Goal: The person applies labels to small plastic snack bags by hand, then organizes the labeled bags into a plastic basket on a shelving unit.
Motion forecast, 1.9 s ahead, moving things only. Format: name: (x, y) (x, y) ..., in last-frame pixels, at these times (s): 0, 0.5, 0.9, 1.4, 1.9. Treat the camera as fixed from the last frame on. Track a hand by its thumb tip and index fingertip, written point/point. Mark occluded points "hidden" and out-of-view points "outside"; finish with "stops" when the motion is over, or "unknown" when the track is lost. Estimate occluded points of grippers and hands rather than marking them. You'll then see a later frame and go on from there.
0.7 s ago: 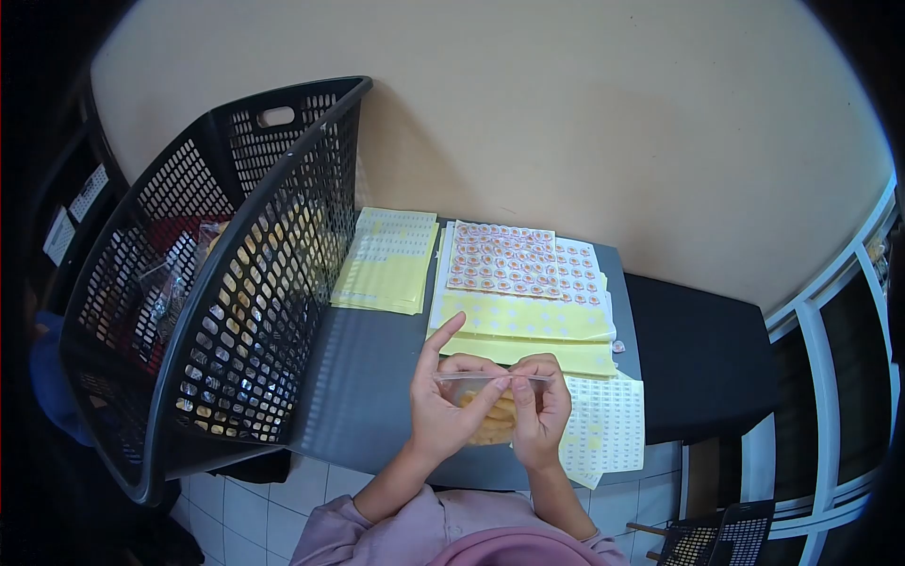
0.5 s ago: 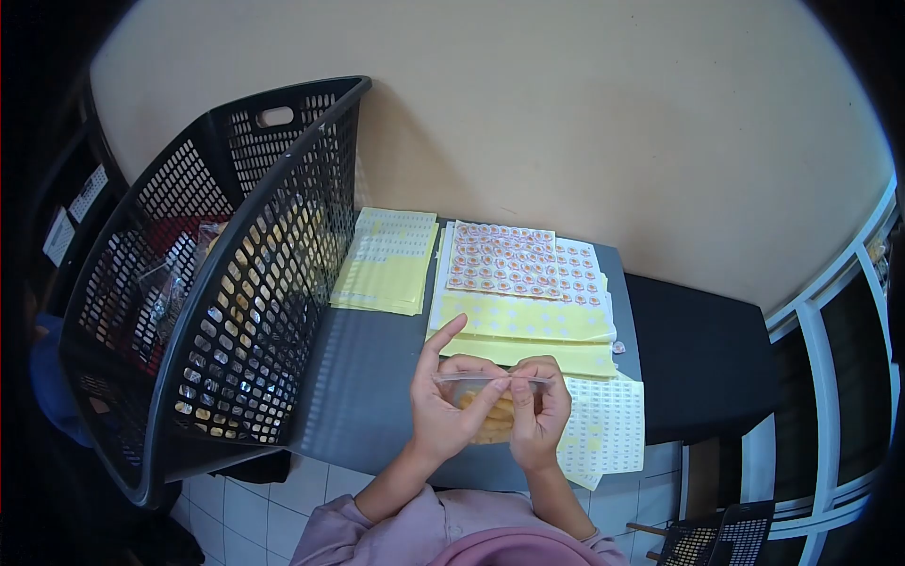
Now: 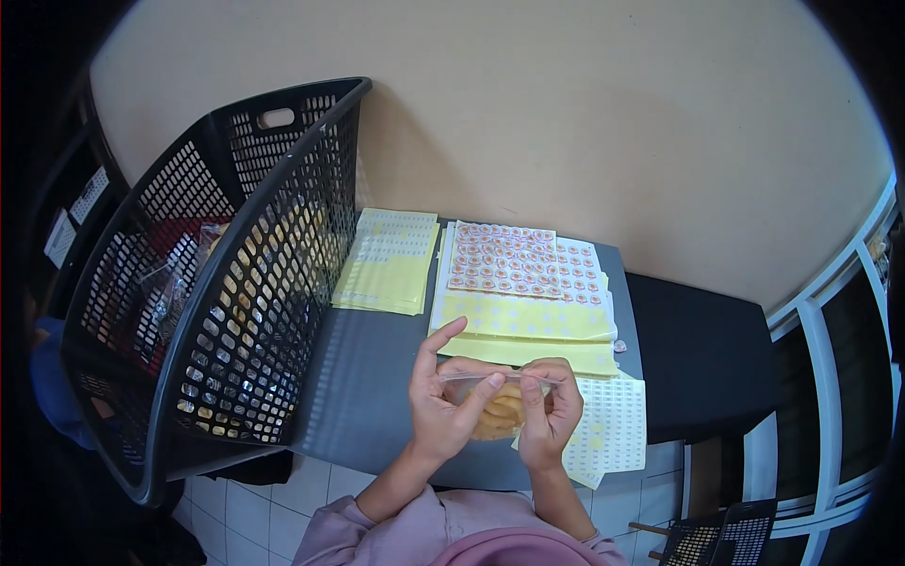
clear zip bag of yellow snacks: (495, 409) (488, 406) (480, 403) (469, 414) (401, 392)
left hand: (496, 375)/(458, 318) (471, 372)/(446, 323) (456, 370)/(435, 319) (443, 371)/(440, 329) (395, 358)/(389, 344)
right hand: (523, 378)/(526, 377) (518, 378)/(520, 379) (527, 372)/(515, 371) (518, 382)/(501, 375) (581, 394)/(579, 379)

